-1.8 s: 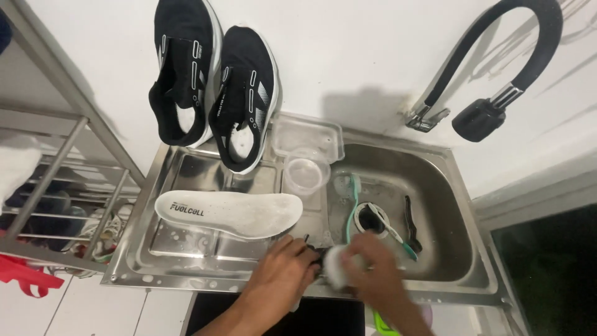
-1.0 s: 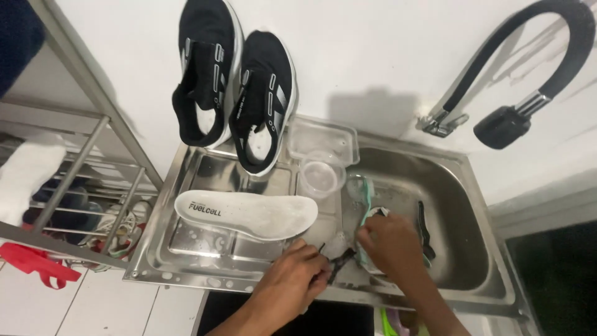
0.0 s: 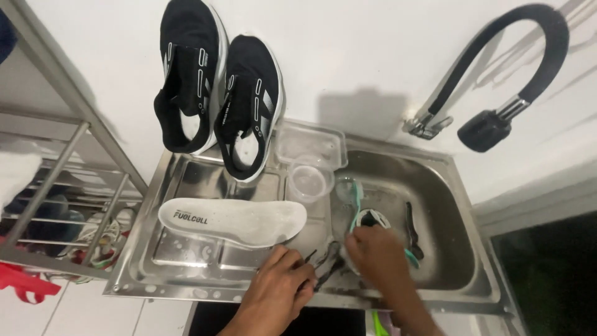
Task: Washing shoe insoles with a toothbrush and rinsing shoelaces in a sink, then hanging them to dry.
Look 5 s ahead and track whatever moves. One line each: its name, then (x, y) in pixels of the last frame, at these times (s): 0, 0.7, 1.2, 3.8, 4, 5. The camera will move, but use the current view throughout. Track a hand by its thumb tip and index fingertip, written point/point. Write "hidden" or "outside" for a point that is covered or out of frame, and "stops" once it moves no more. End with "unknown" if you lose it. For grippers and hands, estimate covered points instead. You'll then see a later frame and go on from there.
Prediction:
black shoelace: (326, 263) (327, 262) (401, 202) hidden hidden (395, 189)
pale green scrub brush: (354, 259) (377, 269) (379, 257) stops
left hand: (310, 280)/(311, 282) (307, 284)/(312, 276) (403, 181)/(402, 185) (405, 163)/(397, 167) (416, 167)/(405, 170) (399, 165)/(405, 182)
right hand: (350, 240)/(358, 250) (376, 253)/(395, 263) (441, 129)/(436, 136) (415, 188)/(396, 180) (415, 181)/(396, 174) (399, 165)/(390, 179)

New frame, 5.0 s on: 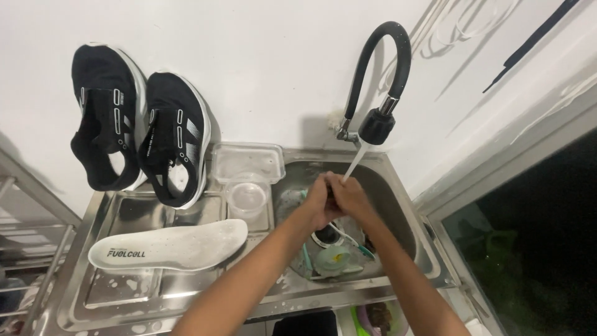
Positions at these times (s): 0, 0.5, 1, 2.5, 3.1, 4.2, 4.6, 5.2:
black shoelace: (330, 194) (337, 192) (344, 189) (333, 197) hidden (318, 197) (330, 205) hidden
left hand: (331, 172)/(341, 186) (342, 177)/(349, 182) (343, 170)/(354, 180) (322, 175)/(318, 183) (326, 180)/(331, 186) (320, 182)/(331, 185) (332, 186)/(342, 190) (335, 165)/(335, 188)
right hand: (325, 171)/(324, 186) (363, 185)/(351, 189) (362, 186)/(339, 194) (333, 188)/(325, 181) (358, 158)/(356, 171) (340, 170)/(330, 175) (354, 186)/(348, 193) (353, 193)/(341, 200)

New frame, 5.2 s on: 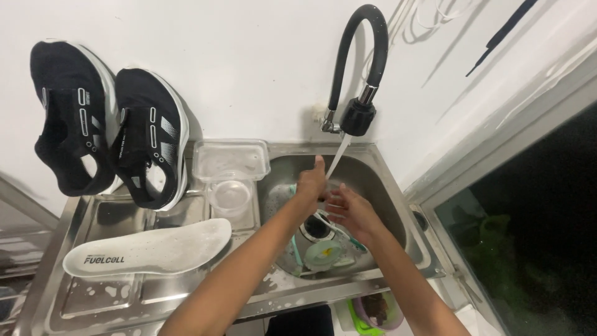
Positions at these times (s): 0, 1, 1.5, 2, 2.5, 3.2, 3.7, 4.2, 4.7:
black shoelace: hidden (323, 187) (326, 178) (316, 184) (328, 193) hidden hidden hidden (309, 225)
left hand: (321, 157)/(324, 180) (316, 152)/(329, 161) (314, 164)/(330, 183) (305, 155)/(312, 163) (327, 179)/(324, 181) (302, 171)/(303, 169) (311, 182)/(307, 182) (328, 233)/(321, 239) (324, 227)/(319, 232)
right hand: (341, 185)/(329, 192) (325, 170)/(312, 181) (330, 172)/(328, 160) (340, 182)/(337, 179) (337, 173)/(320, 185) (316, 178)/(315, 189) (333, 168)/(335, 202) (351, 124)/(340, 128) (333, 199)/(332, 208)

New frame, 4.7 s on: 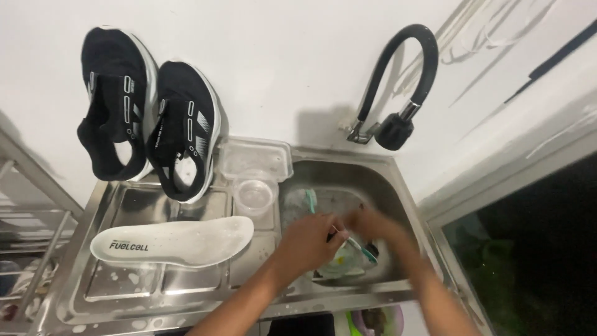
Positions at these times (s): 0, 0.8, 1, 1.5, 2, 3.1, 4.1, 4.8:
black shoelace: (332, 231) (340, 221) (343, 219) (349, 215) (355, 215) (387, 195) (404, 179) (448, 167)
left hand: (348, 235)/(341, 239) (333, 220)/(333, 220) (334, 220)/(334, 221) (341, 226)/(337, 212) (335, 188)/(339, 194) (425, 175)/(423, 181) (425, 145)/(405, 147) (381, 143)/(395, 151)
right hand: (353, 208)/(350, 217) (350, 205)/(347, 212) (369, 186)/(368, 194) (355, 199)/(339, 195) (381, 204)/(371, 205) (392, 198)/(381, 182) (449, 143)/(412, 176) (593, 173)/(573, 204)

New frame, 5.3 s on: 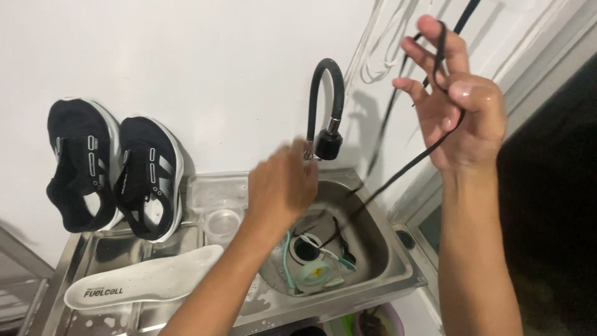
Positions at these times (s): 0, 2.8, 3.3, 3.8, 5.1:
black shoelace: (420, 154) outside (512, 7) (493, 35) (483, 23)
left hand: (315, 160)/(318, 156) outside outside (490, 32)/(495, 47) (455, 163)/(451, 165)

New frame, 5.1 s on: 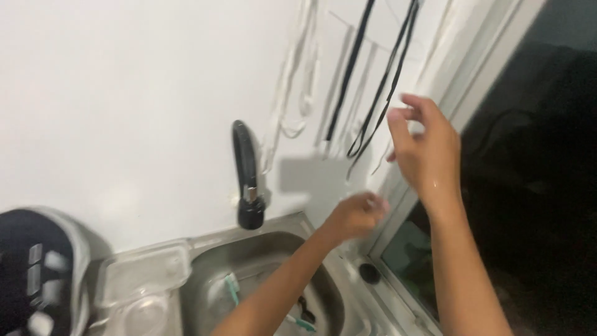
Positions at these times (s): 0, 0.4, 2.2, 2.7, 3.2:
left hand: (386, 210)/(385, 209) (290, 312)/(294, 313) unknown
right hand: (394, 115)/(401, 104) (334, 289)/(338, 294) (274, 334)/outside (279, 331)/outside outside/(273, 333)

